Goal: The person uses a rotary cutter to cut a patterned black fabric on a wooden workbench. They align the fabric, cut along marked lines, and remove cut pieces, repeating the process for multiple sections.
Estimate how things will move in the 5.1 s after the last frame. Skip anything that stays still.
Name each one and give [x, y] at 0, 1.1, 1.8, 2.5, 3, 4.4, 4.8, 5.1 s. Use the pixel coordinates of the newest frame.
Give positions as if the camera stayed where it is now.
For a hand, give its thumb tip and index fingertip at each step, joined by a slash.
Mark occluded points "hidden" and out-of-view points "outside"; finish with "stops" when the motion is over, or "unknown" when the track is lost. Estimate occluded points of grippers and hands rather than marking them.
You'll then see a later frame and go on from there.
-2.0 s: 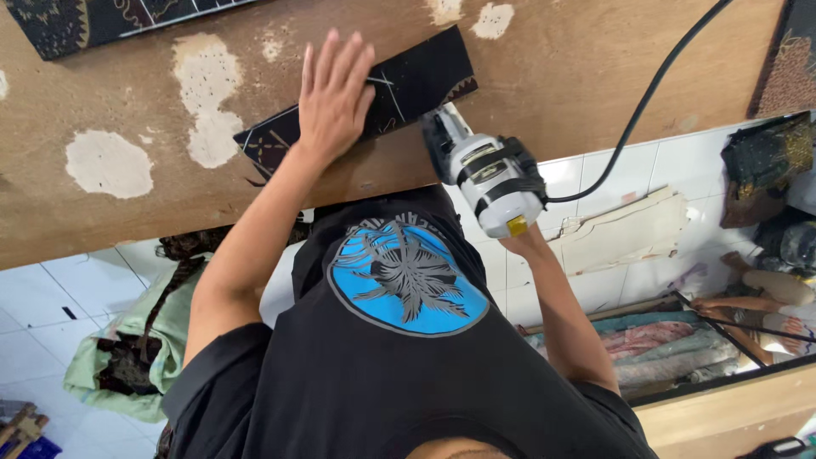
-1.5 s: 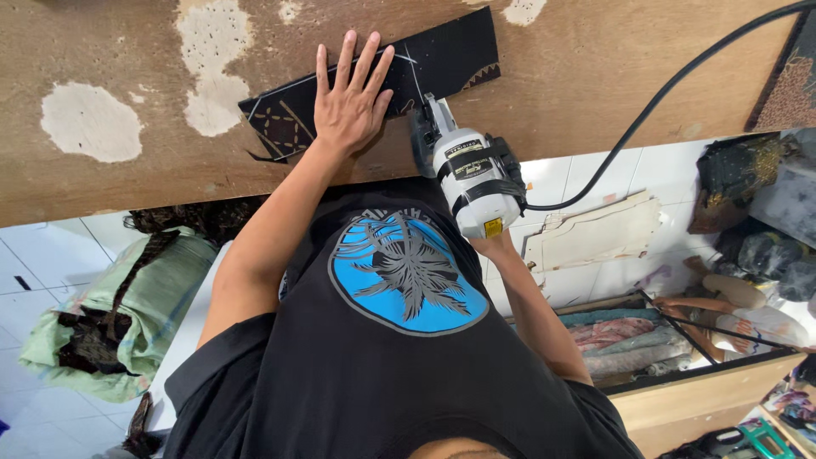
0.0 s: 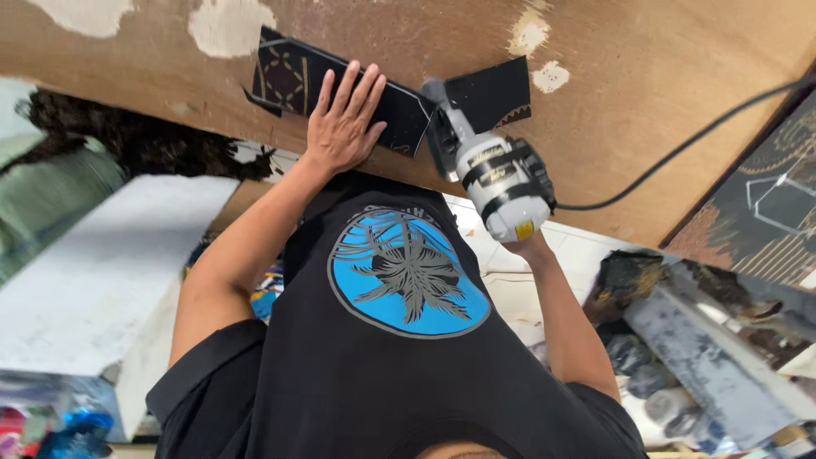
white electric fabric cutter: [495, 175] [492, 152] [499, 128] [463, 92] [436, 65] [382, 20] [375, 19] [474, 122]
narrow chalk-marked black fabric stack: [344, 93] [340, 101] [333, 97] [326, 99] [320, 99] [317, 100] [320, 99] [334, 95]
left hand: [384, 125]/[383, 77] [382, 129]/[378, 79] [330, 119]/[303, 72] [333, 115]/[302, 71] [330, 115]/[297, 71] [326, 112]/[294, 69] [326, 112]/[293, 65] [333, 111]/[301, 62]
right hand: [483, 220]/[488, 207] [490, 199]/[484, 189] [511, 170]/[503, 154] [469, 149]/[459, 126] [439, 125]/[428, 98] [398, 64]/[363, 20] [370, 89]/[355, 61] [462, 173]/[462, 154]

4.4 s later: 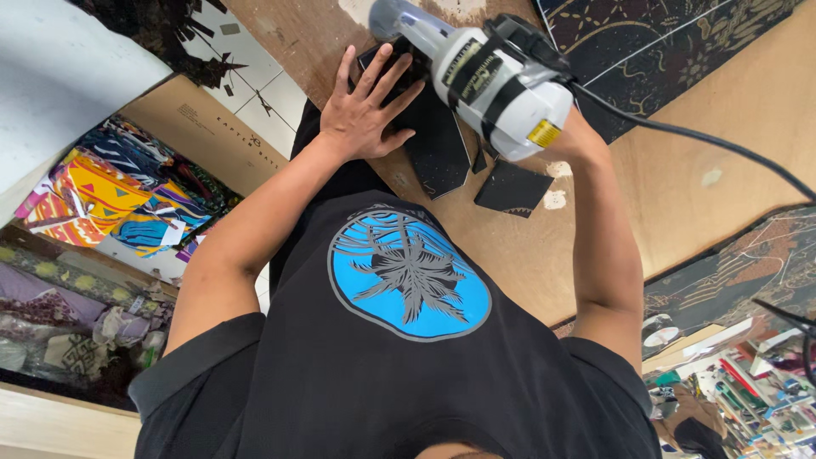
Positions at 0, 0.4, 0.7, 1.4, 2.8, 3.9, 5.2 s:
white electric fabric cutter: [491, 84] [491, 82] [490, 194] [529, 285] [622, 231] stops
narrow chalk-marked black fabric stack: [416, 117] [421, 120] [435, 125] [454, 142] [467, 159] [2, 178] hidden
small square black fabric offcut: [514, 189] [514, 189] [514, 189] [514, 189] [533, 181] [353, 43] hidden
thin black fabric trimmings: [479, 156] [479, 156] [479, 156] [479, 156] [564, 186] [274, 53] hidden
left hand: [412, 130]/[420, 82] [415, 131]/[422, 80] [419, 132]/[428, 81] [445, 129]/[464, 94] [467, 119]/[482, 98] [38, 188]/outside outside
right hand: [503, 141]/[502, 92] [476, 147]/[481, 120] [478, 238]/[486, 224] [519, 303]/[520, 306] [535, 194]/[581, 193] [292, 87]/[310, 52] unknown

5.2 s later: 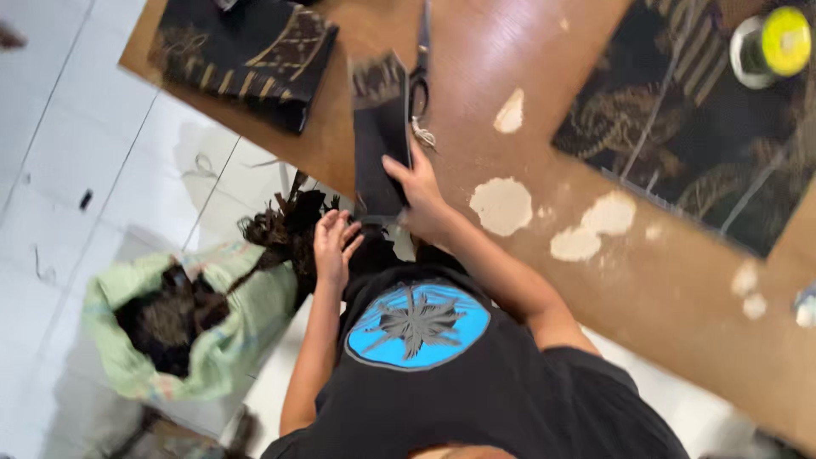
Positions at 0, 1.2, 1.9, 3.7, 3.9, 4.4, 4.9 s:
narrow chalk-marked black fabric stack: [381, 134] [401, 72] stops
large patterned black fabric stack: [701, 115] [701, 115] [573, 142] [557, 194] [554, 194] [551, 201] [552, 212]
round yellow-topped fabric weight: [773, 46] hidden hidden hidden [758, 145] stops
left hand: [336, 224]/[336, 215] [560, 131]/[548, 116] [571, 123]/[552, 109] [700, 114]/[702, 89] [692, 126]/[699, 99] [648, 179]/[668, 156] [607, 200]/[610, 175]
right hand: [385, 164]/[389, 136] [739, 264]/[765, 266] [763, 230]/[771, 242] unknown

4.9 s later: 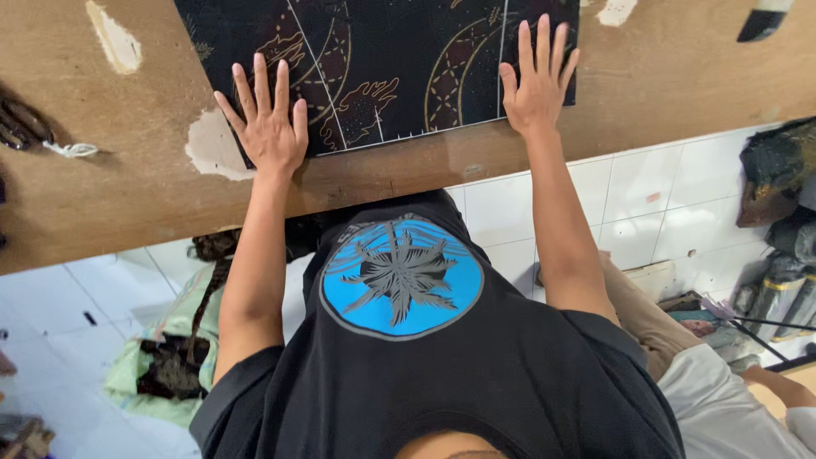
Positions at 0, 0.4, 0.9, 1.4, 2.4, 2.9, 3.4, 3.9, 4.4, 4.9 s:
white electric fabric cutter: [765, 15] outside outside outside [614, 158] [567, 197] [499, 210] [504, 212] [508, 198] [513, 174]
large patterned black fabric stack: [389, 57] [371, 52] outside outside outside outside outside [376, 52] [374, 47] [370, 38]
left hand: [300, 103]/[282, 66] [303, 102]/[284, 65] [309, 107]/[287, 72] [463, 135]/[463, 111] [535, 50]/[567, 40] [523, 47]/[555, 42] unknown
right hand: [520, 61]/[545, 24] [611, 106]/[646, 90] outside outside [594, 179]/[598, 199] [552, 216]/[552, 228] [500, 247]/[507, 230] [492, 245]/[496, 231] [493, 225]/[497, 213] [492, 190]/[496, 179]

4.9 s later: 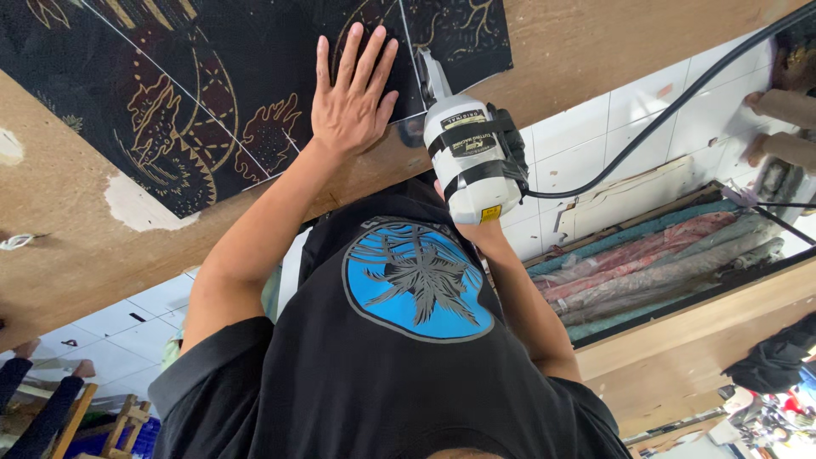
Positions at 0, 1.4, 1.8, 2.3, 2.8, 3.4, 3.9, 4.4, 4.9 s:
white electric fabric cutter: [468, 149] [464, 20] outside outside outside outside outside outside outside
large patterned black fabric stack: [236, 77] [182, 10] outside outside outside outside outside [194, 3] [534, 194]
left hand: [393, 94]/[390, 44] [394, 94]/[383, 40] [393, 94]/[382, 40] [393, 95]/[383, 40] [393, 94]/[383, 40] [394, 95]/[385, 42] [393, 96]/[384, 41] [450, 75]/[442, 27] outside
right hand: [438, 188]/[440, 175] [412, 80]/[423, 93] [396, 30]/[403, 46] outside outside outside unknown

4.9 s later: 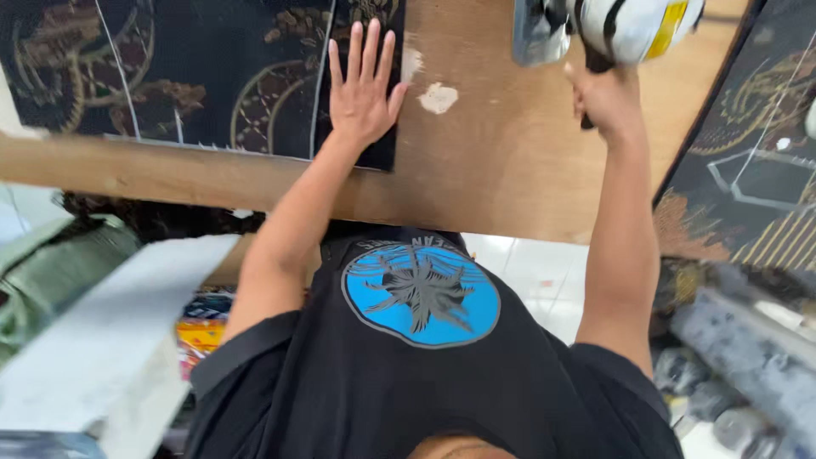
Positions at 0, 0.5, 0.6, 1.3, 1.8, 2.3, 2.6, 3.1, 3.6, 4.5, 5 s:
white electric fabric cutter: [612, 26] [627, 143] [630, 155] [572, 194] [522, 194] [486, 181] [448, 158] [560, 207] [630, 106] [627, 78] [627, 78]
wide black patterned fabric offcut: [363, 108] [393, 181] [398, 180] [389, 185] [391, 200] [393, 193] [396, 193] [391, 201] [388, 199] [388, 201] [372, 221]
tapered gold-patterned fabric offcut: hidden hidden hidden hidden hidden [447, 164] [447, 164] [447, 164] [479, 126] [237, 376] [156, 378]
left hand: [405, 89]/[388, 37] [410, 187]/[397, 158] [380, 208]/[355, 192] [390, 216]/[366, 214] [396, 233]/[355, 215] [414, 232]/[374, 192] [412, 233]/[373, 193] [405, 202]/[378, 178] [443, 123]/[422, 100] [265, 304]/[244, 294] [210, 324]/[193, 322]
right hand: [565, 73]/[579, 65] [593, 191]/[603, 201] [591, 199]/[602, 211] [581, 226]/[580, 212] [535, 232]/[527, 221] [493, 223]/[485, 208] [453, 207]/[449, 187] [562, 230]/[566, 223] [591, 149]/[592, 154] [402, 197]/[410, 167] [373, 213]/[377, 199]

